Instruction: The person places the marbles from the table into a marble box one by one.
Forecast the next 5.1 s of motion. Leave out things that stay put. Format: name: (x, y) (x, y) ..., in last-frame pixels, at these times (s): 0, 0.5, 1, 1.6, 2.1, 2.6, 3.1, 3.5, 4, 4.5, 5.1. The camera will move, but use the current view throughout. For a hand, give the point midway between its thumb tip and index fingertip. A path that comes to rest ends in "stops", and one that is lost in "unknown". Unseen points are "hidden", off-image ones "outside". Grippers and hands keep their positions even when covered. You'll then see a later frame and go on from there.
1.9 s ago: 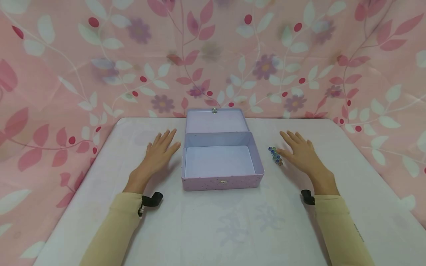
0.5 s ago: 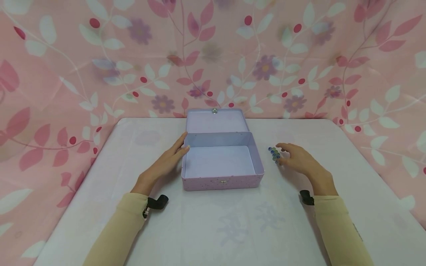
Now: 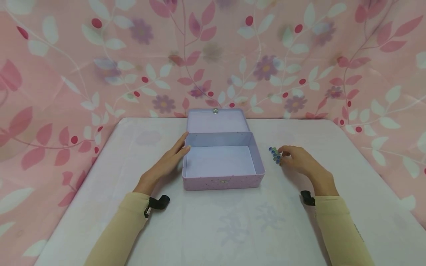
gray-green glass marble: hidden hidden (277, 159) (278, 159) (275, 153) (268, 148) (256, 146) (239, 153) (230, 161) (227, 165) (230, 166)
right hand: (280, 156) (279, 161) (278, 163) (279, 161) (277, 154) (269, 149) (256, 146) (241, 152) (232, 160) (229, 165) (233, 167)

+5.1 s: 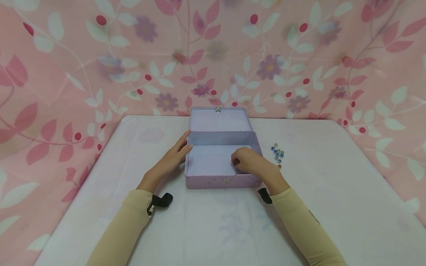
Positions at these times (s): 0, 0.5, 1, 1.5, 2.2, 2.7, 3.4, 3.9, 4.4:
gray-green glass marble: (235, 163) (219, 155) stops
right hand: (235, 167) (233, 162) (238, 154) (255, 141) (276, 142) (282, 151) stops

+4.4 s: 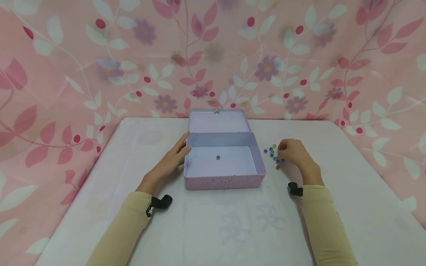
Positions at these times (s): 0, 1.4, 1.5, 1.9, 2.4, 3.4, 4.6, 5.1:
blue-green glass marble: (279, 151) (252, 142) (248, 144) (238, 152) (235, 159) (235, 162) stops
right hand: (279, 152) (251, 143) (247, 145) (236, 153) (233, 161) (232, 161) (259, 141) (274, 146)

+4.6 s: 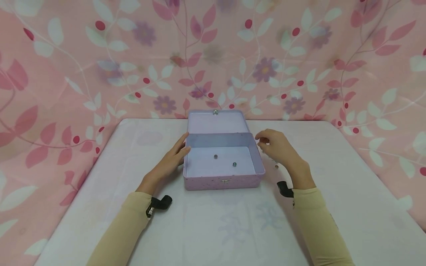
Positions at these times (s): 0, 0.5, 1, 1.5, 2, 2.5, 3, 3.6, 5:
dark blue glass marble: (281, 160) (281, 160) (281, 160) (280, 159) (280, 159) (279, 154) (273, 148) (258, 142) (237, 160)
right hand: (257, 141) (272, 146) (279, 153) (279, 158) (280, 161) (280, 157) (274, 148) (257, 142) (235, 162)

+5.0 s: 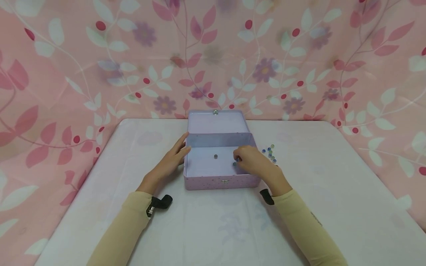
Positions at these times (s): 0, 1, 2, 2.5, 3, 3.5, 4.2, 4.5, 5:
dark blue glass marble: (238, 160) hidden (247, 147) stops
blue glass marble: (275, 161) (275, 161) (275, 161) (275, 161) (275, 161) (276, 160) (276, 152) (273, 145) (260, 144)
right hand: (235, 162) (232, 158) (264, 142) (274, 146) (276, 160) (276, 161) (277, 153) (274, 146) (259, 145)

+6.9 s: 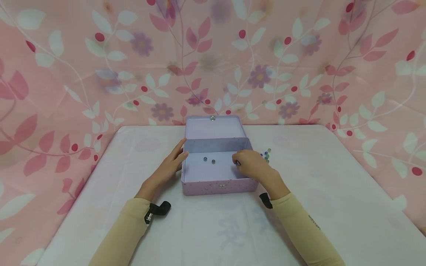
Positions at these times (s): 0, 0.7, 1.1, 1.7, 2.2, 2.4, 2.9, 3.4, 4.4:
amber glass marble: (273, 170) (273, 170) (273, 170) (273, 170) (273, 170) (273, 171) (273, 170) (271, 166) (260, 154)
right hand: (236, 166) (234, 162) (239, 155) (256, 147) (270, 164) (272, 171) (274, 171) (273, 169) (260, 154)

